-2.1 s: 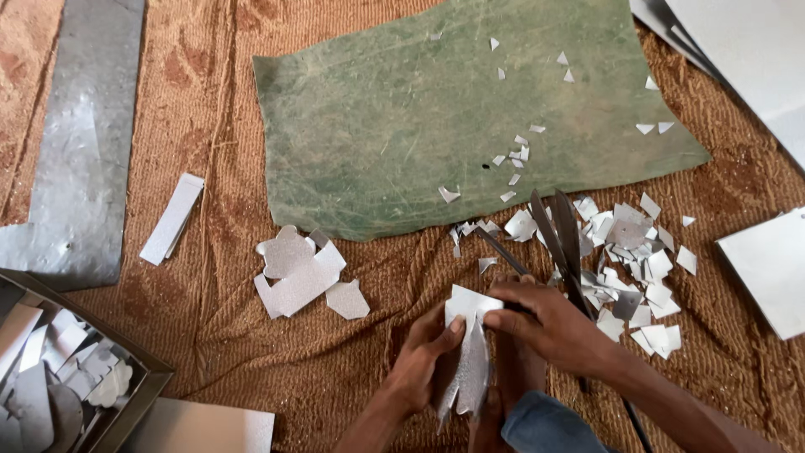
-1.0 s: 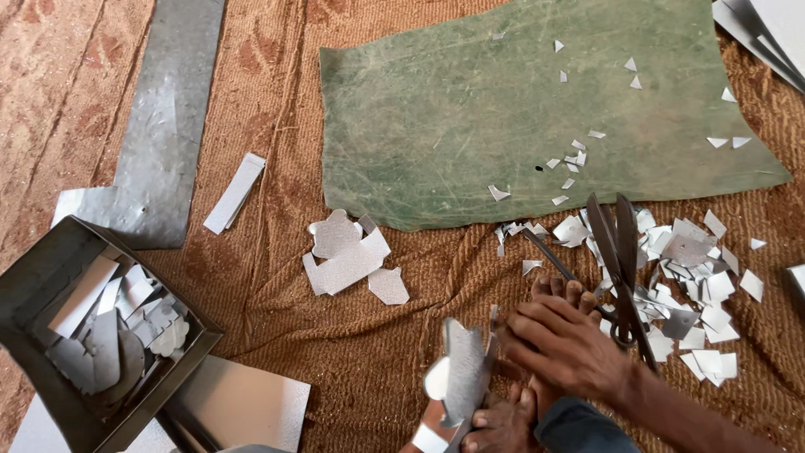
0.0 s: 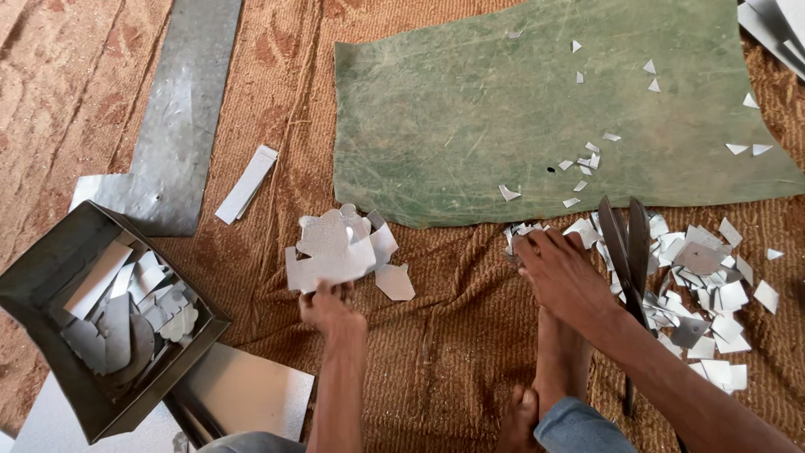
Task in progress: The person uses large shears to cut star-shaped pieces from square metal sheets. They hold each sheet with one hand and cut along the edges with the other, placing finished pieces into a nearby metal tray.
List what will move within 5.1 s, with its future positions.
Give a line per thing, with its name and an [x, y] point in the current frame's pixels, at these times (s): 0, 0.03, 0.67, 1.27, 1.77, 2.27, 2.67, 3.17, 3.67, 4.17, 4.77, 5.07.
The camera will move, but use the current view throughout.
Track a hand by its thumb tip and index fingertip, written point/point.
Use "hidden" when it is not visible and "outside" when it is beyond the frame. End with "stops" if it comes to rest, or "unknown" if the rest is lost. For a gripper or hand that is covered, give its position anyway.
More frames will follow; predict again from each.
bunch of notched metal cutouts: [327, 253] [330, 252] [346, 257] [319, 230] stops
square metal sheet: outside outside outside outside outside [724, 315] [559, 217] [555, 182] [572, 188] [572, 191] [567, 216] [563, 275]
large dark metal shears: [631, 289] [631, 289] [631, 289] [631, 289] [631, 289] [631, 289] [609, 313] [616, 319] [616, 321] [613, 323] [621, 314] [624, 317]
left hand: [323, 282]/[314, 282] [326, 281]/[315, 281] [343, 246]/[320, 205] [526, 288]/[533, 290] [541, 269]/[544, 220] [551, 293]/[550, 216] [503, 239]/[449, 198] [523, 203]/[458, 157] [535, 209]/[475, 161] [531, 211]/[468, 166] [531, 245]/[451, 214] [548, 296]/[471, 301]
right hand: [523, 272]/[517, 243] [525, 273]/[520, 243] [590, 342]/[574, 319] outside outside [752, 295]/[787, 246] [624, 395]/[627, 374] [640, 425]/[631, 379] [630, 430]/[617, 375] [623, 401]/[605, 381] [630, 401]/[626, 373] [631, 388]/[630, 371]

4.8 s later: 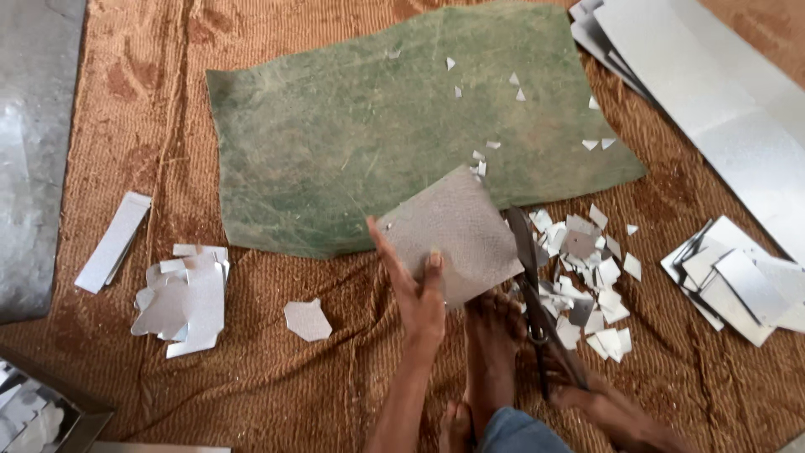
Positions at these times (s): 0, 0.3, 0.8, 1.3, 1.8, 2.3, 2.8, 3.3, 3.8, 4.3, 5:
square metal sheet: [450, 237] [464, 288] [443, 257] [455, 250] [456, 248] [495, 309] [481, 312] [488, 324] [390, 300] [407, 310] [470, 193]
left hand: [441, 257]/[361, 238] [467, 302]/[397, 320] [433, 262]/[374, 214] [443, 247]/[441, 178] [440, 247]/[440, 175] [472, 303]/[424, 243] [462, 308]/[423, 248] [465, 320]/[427, 272] [410, 340]/[409, 333] [400, 300]/[348, 253] [428, 179]/[394, 134]
right hand: [553, 382]/[547, 355] [552, 369]/[550, 352] [547, 376]/[541, 342] [565, 418]/[551, 356] [546, 371]/[537, 360] [551, 385]/[541, 354] [540, 366]/[547, 354] [550, 374]/[554, 344] [539, 356]/[537, 358] [550, 379]/[537, 344] [562, 401]/[541, 352]

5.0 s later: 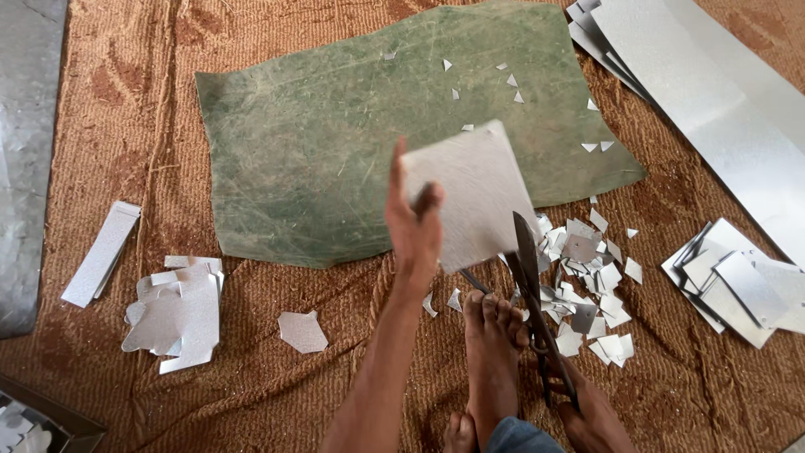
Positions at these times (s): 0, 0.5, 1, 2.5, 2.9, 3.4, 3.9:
square metal sheet: [469, 198] [481, 209] [479, 205] [581, 227] [582, 241] [577, 240] [548, 202]
large dark metal shears: [533, 312] [528, 313] [524, 312] [518, 308] [520, 310] [516, 309] [523, 307]
left hand: [426, 184]/[390, 138] [443, 199]/[410, 153] [441, 199]/[408, 149] [614, 186]/[650, 163] [613, 200]/[643, 176] [613, 211]/[627, 191] [526, 163]/[533, 158]
right hand: [562, 405]/[541, 355] [564, 420]/[545, 354] [537, 380]/[522, 354] [542, 389]/[529, 362] [542, 409]/[527, 351] [539, 388]/[517, 360] [542, 383]/[525, 368]

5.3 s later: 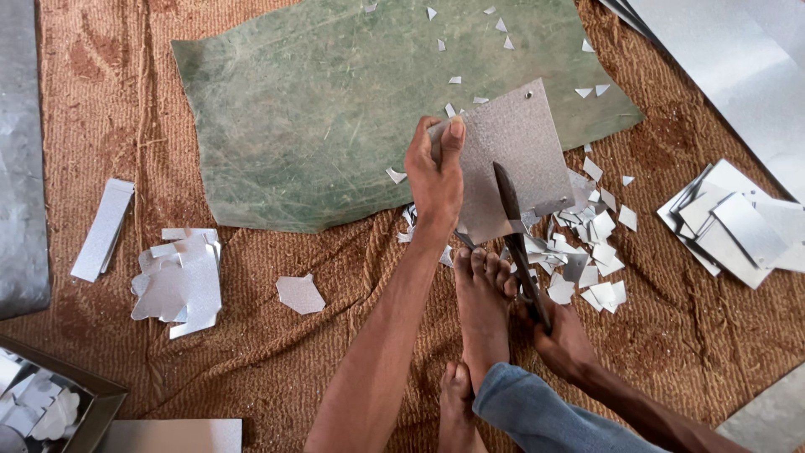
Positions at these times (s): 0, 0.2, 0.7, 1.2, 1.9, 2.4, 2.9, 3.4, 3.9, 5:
square metal sheet: [506, 161] [503, 164] [488, 176] [499, 188] [480, 228] [485, 235] [478, 226] [489, 247] [487, 246] [472, 186]
large dark metal shears: [521, 258] [520, 260] [522, 257] [524, 270] [532, 279] [538, 288] [529, 275] [541, 290] [539, 286] [525, 267]
left hand: [461, 126]/[457, 132] [489, 124]/[453, 62] [476, 193]/[435, 116] [474, 201]/[457, 112] [495, 252]/[409, 242] [496, 276]/[431, 291] [485, 252]/[406, 238] [494, 275]/[418, 273] [487, 276]/[413, 266] [450, 198]/[461, 110]
right hand: [536, 323]/[524, 323] [541, 329]/[523, 318] [534, 325]/[524, 317] [559, 358]/[551, 309] [557, 351]/[550, 299] [548, 339]/[533, 319] [543, 328]/[533, 299] [558, 352]/[554, 317] [554, 359]/[554, 315] [540, 335]/[531, 334]

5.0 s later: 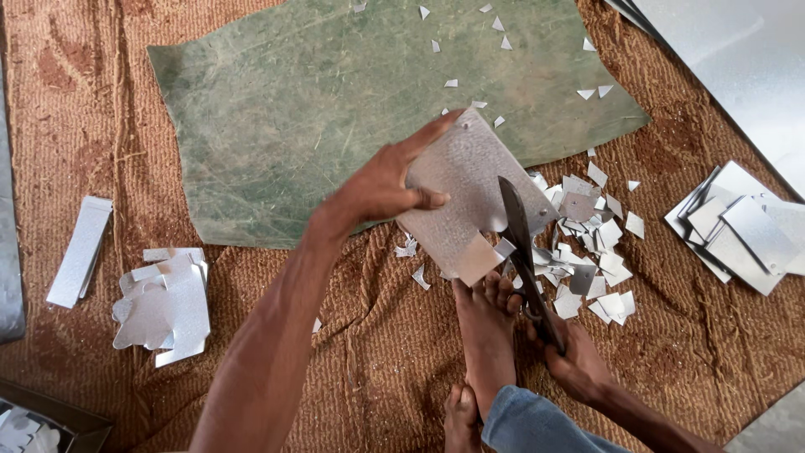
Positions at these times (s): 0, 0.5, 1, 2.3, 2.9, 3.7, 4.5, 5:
square metal sheet: [472, 195] [477, 246] [469, 251] [515, 260] [516, 283] [497, 280] [441, 251] [437, 247]
large dark metal shears: [526, 272] [526, 283] [531, 277] [525, 266] [528, 267] [525, 255] [519, 270] [520, 277]
left hand: [449, 208]/[458, 115] [475, 262]/[401, 231] [456, 263]/[408, 193] [489, 266]/[465, 255] [493, 294]/[463, 287] [461, 267]/[437, 252] [444, 223]/[415, 174] [446, 217]/[444, 169]
right hand: [544, 342]/[534, 341] [538, 343]/[532, 337] [561, 367]/[553, 317] [536, 343]/[533, 332] [557, 368]/[548, 337] [544, 354]/[538, 335] [540, 354]/[522, 333] [542, 361]/[527, 308]

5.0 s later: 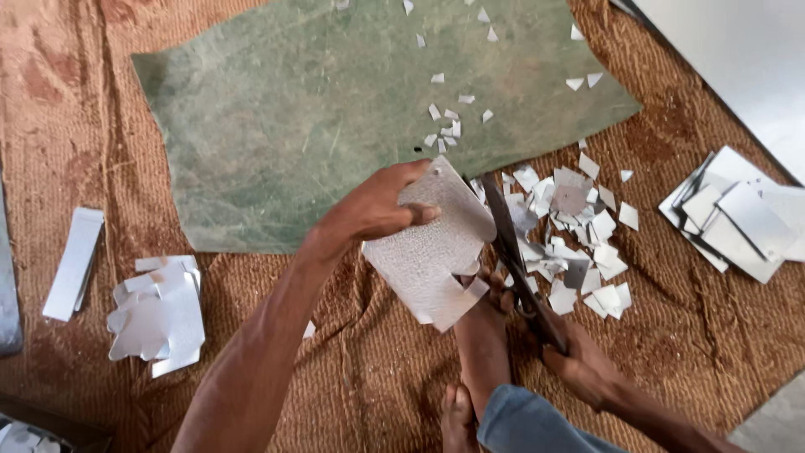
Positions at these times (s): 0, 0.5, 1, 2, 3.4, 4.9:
square metal sheet: [430, 244] [427, 230] [428, 223] [444, 238] [499, 272] [467, 268]
large dark metal shears: [517, 271] [515, 271] [511, 270] [522, 274] [532, 252] [528, 269]
left hand: [438, 214]/[435, 165] [454, 207]/[459, 147] [457, 197]/[473, 139] [458, 222]/[467, 161] [479, 239]/[455, 202] [453, 236]/[379, 182]
right hand: [541, 354]/[525, 302] [549, 368]/[536, 304] [537, 339]/[521, 329] [560, 379]/[550, 319] [543, 334]/[537, 325] [548, 347]/[531, 309]

